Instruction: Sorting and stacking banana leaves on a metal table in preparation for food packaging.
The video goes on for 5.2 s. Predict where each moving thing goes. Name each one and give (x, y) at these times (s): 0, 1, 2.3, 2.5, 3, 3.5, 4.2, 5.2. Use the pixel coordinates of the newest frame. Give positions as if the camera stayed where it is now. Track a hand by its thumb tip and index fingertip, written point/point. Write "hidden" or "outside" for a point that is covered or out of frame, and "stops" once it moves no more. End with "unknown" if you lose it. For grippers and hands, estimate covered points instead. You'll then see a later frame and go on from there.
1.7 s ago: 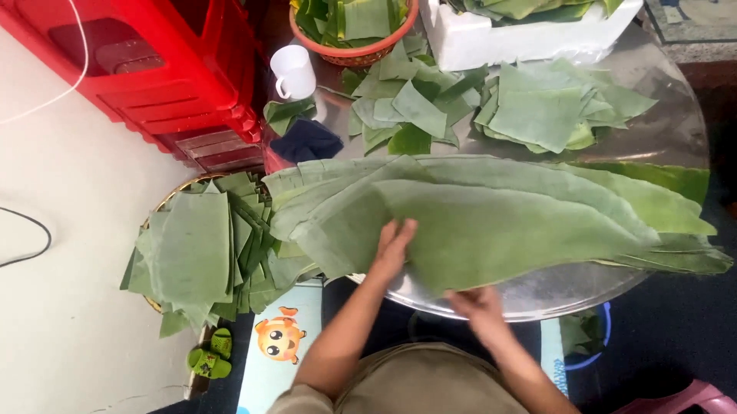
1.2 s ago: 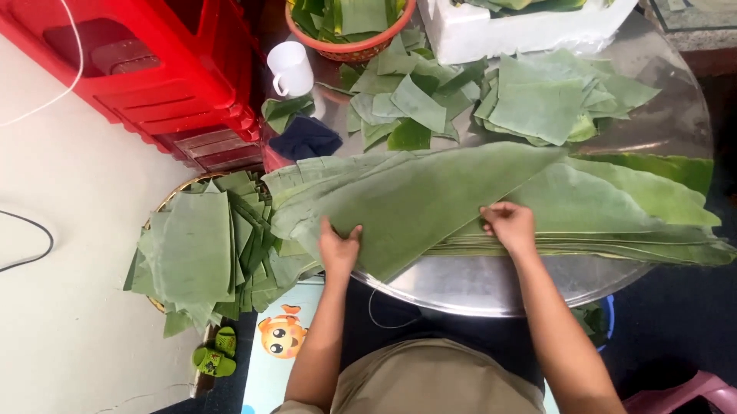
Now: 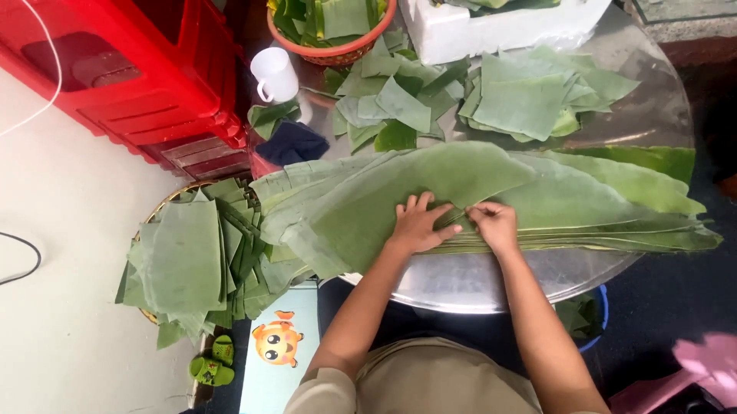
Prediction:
large banana leaf sheet: (386, 207) (379, 204) (384, 185) stops
tapered banana leaf piece: hidden (522, 208) (490, 222) (401, 231) (378, 230) (373, 230) (367, 239) (365, 242)
left hand: (460, 227)/(449, 207) (440, 217)/(451, 200) (401, 241)/(411, 199) (361, 245)/(335, 209) (413, 232)/(412, 207) (411, 235)/(412, 210) (406, 233)/(410, 210) (395, 230)/(398, 205)
right hand: (469, 212)/(468, 208) (493, 245)/(490, 248) (500, 289)/(497, 277) (411, 280)/(417, 287) (397, 279)/(396, 284) (432, 192)/(442, 180) (422, 213)/(435, 215) unknown

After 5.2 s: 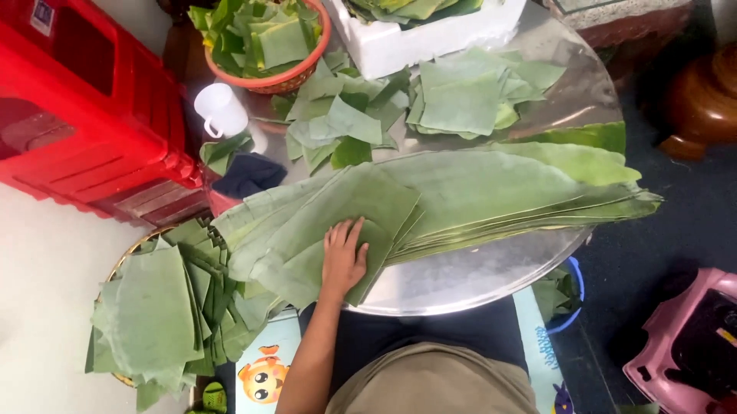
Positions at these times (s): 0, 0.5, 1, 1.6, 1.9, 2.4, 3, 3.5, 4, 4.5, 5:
large banana leaf sheet: (357, 201) (357, 201) (357, 201) (357, 201) (350, 225) (346, 226) (299, 222) (318, 235) (347, 227) (346, 219) (353, 218)
tapered banana leaf piece: (336, 259) (336, 259) (347, 257) (355, 255) (449, 111) (476, 121) stops
left hand: (365, 243)/(363, 218) (365, 242)/(358, 225) (319, 251)/(293, 240) (324, 276)/(299, 252) (305, 272)/(279, 264) (327, 250)/(283, 239) (273, 253)/(265, 247) (290, 265)/(293, 274) (334, 270)/(338, 277) (387, 224)/(391, 217) (412, 216)/(421, 202)

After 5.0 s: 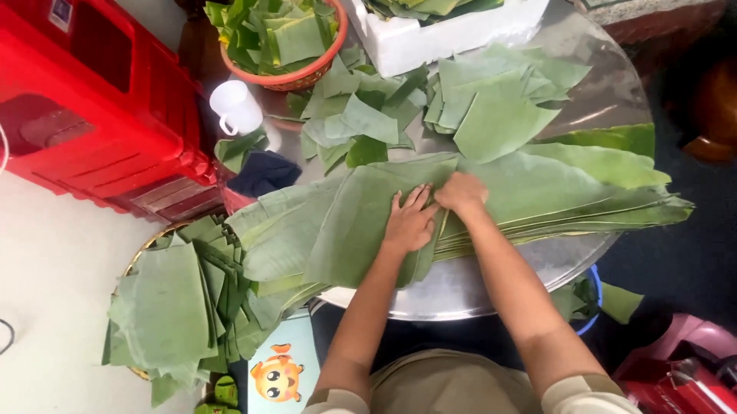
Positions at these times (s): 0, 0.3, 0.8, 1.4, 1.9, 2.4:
thin banana leaf strip: (443, 221) (442, 223) (486, 254) (518, 320) (584, 388) (456, 301)
left hand: (430, 221)/(439, 206) (431, 221)/(441, 205) (446, 225)/(449, 198) (443, 232)/(447, 203) (436, 236)/(435, 207) (428, 224)/(439, 204)
right hand: (437, 193)/(453, 196) (453, 198)/(457, 209) (500, 245)/(496, 248) (513, 317)/(513, 330) (575, 393)/(575, 401) (550, 378)/(562, 383)

